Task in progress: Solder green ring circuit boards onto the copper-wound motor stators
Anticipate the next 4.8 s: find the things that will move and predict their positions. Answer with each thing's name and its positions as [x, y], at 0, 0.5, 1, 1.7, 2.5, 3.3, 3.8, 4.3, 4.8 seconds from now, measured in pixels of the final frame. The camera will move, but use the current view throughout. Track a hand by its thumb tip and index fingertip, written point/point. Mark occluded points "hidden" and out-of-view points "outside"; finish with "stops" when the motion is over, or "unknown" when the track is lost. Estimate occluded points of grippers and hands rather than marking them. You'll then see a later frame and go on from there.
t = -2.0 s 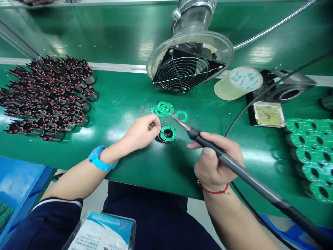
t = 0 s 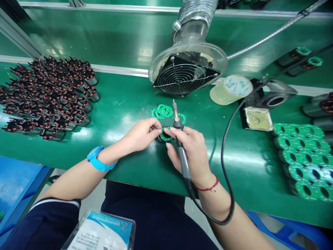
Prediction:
soldering iron: [182, 147] [220, 160] [220, 164] [187, 140] [184, 140] [209, 137] [236, 129] [265, 120] [238, 127]
copper-wound stator with green ring board: [165, 135] [167, 134] [169, 133] [168, 133] [170, 132] [173, 135] [124, 64] [143, 54] [125, 51]
left hand: [161, 131]/[160, 133] [155, 128]/[155, 132] [155, 126]/[155, 130] [156, 130]/[160, 125] [163, 139]/[168, 119] [168, 141]/[171, 120] [132, 74]/[121, 61] [137, 56]/[129, 50] [117, 115]/[114, 109]
right hand: [167, 143]/[167, 128] [193, 149]/[190, 135] [193, 151]/[186, 141] [168, 139]/[176, 122] [164, 138]/[175, 123] [188, 128]/[198, 113] unknown

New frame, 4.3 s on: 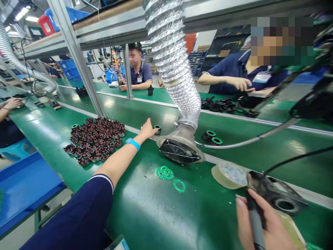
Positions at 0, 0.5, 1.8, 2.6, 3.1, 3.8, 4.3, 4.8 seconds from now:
soldering iron: [254, 219] [227, 215] [217, 242] [208, 233] [214, 235] [213, 234] [212, 234] [200, 248]
copper-wound stator with green ring board: [157, 130] [112, 114] stops
copper-wound motor stator: hidden [126, 154] [156, 181] [156, 181] [157, 180] [158, 181] stops
left hand: [155, 128]/[151, 123] [129, 161]/[129, 156] [156, 191]/[162, 179] [155, 189]/[162, 177] [155, 189]/[161, 177] [157, 189]/[163, 177] [157, 190]/[163, 179] [157, 191]/[164, 181]
right hand: [237, 198]/[243, 185] [213, 196]/[217, 184] [191, 215]/[189, 209] [184, 209]/[184, 201] [191, 211]/[189, 207] [193, 212]/[191, 208] [191, 212]/[188, 207] [181, 221]/[179, 213]

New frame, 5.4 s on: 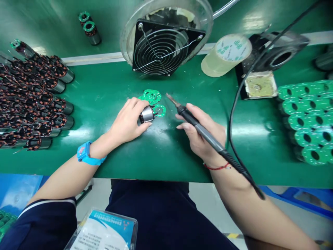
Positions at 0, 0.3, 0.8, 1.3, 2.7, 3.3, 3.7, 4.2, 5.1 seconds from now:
soldering iron: [203, 132] [188, 127] [175, 125] [179, 135] [185, 128] [160, 117] [156, 121] [170, 130] [175, 130]
copper-wound motor stator: [147, 115] [143, 116] [152, 125] [149, 125] [153, 128] [148, 121] [146, 121] [154, 123] [155, 124]
green ring circuit board: [160, 110] [163, 115] [154, 133] [156, 137] [167, 128] [151, 114] [147, 116] [155, 121] [156, 124]
left hand: [148, 122]/[149, 108] [151, 124]/[145, 110] [150, 135]/[152, 119] [142, 125]/[144, 128] [140, 129]/[135, 135] [148, 125]/[151, 116] [150, 127]/[148, 121] [159, 129]/[159, 116] [153, 129]/[163, 117]
right hand: [182, 125]/[183, 108] [168, 122]/[170, 112] [154, 126]/[164, 107] [156, 133]/[167, 115] [159, 133]/[169, 111] [153, 119]/[147, 104] [149, 121]/[143, 109] [163, 128]/[156, 111] [161, 131]/[162, 116]

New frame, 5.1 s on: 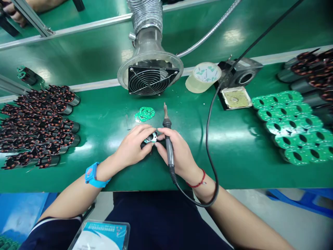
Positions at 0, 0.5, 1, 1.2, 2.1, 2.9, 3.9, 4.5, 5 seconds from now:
soldering iron: [169, 142] [157, 138] [152, 140] [154, 143] [186, 149] [160, 134] [182, 146] [181, 149] [155, 137]
copper-wound motor stator: [151, 138] [146, 137] [141, 136] [141, 137] [141, 137] [145, 133] stops
green ring circuit board: [152, 138] [148, 135] [143, 135] [143, 135] [144, 136] [147, 130] [145, 134] stops
left hand: [151, 142]/[157, 131] [143, 145]/[146, 129] [144, 133]/[139, 135] [139, 134]/[137, 135] [136, 132]/[133, 135] [136, 132]/[139, 134] [135, 133]/[135, 136] [134, 133]/[134, 136] [138, 133]/[136, 133]
right hand: [157, 143]/[157, 131] [151, 142]/[143, 126] [141, 145]/[137, 127] [144, 142]/[137, 130] [166, 145]/[161, 137] [148, 139]/[146, 122] [162, 141]/[159, 132] [162, 144]/[159, 134] [146, 140]/[140, 124]

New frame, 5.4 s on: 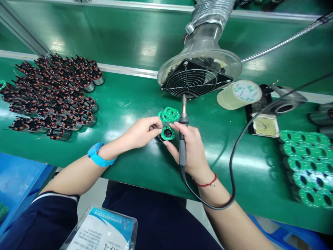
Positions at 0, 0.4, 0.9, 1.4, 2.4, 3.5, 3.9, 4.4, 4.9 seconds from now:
soldering iron: [183, 139] [183, 148] [221, 159] [222, 160] [188, 144] [198, 143] [198, 143] [192, 141] [189, 141]
copper-wound motor stator: [166, 134] [166, 135] [167, 134] [167, 134] [169, 133] [180, 140] [179, 141] [175, 136] [176, 136]
green ring circuit board: [168, 133] [168, 134] [169, 133] [169, 132] [170, 132] [181, 140] [180, 138] [178, 134] [179, 134]
left hand: [161, 130]/[160, 133] [161, 129]/[159, 132] [157, 127]/[157, 129] [156, 126]/[156, 128] [164, 140]/[168, 124] [163, 140]/[183, 137] [164, 140]/[183, 137] [167, 143]/[170, 124] [167, 141]/[169, 130]
right hand: [164, 141]/[173, 122] [168, 141]/[167, 127] [196, 148]/[192, 135] [196, 148]/[192, 139] [171, 138]/[178, 125] [178, 140]/[190, 123] [179, 141]/[186, 124] [176, 135]/[185, 123] [177, 134]/[185, 123]

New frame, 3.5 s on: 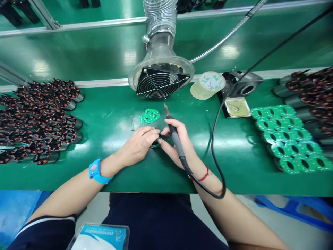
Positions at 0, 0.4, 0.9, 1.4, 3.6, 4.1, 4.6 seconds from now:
soldering iron: [176, 139] [176, 139] [172, 138] [169, 138] hidden hidden [197, 141]
copper-wound motor stator: [155, 141] [157, 142] [152, 138] [153, 137] [58, 78] stops
green ring circuit board: [156, 141] [155, 138] [154, 136] [155, 135] [54, 73] stops
left hand: [147, 143]/[162, 137] [148, 142]/[163, 136] [153, 144]/[150, 126] [152, 142]/[151, 132] unknown

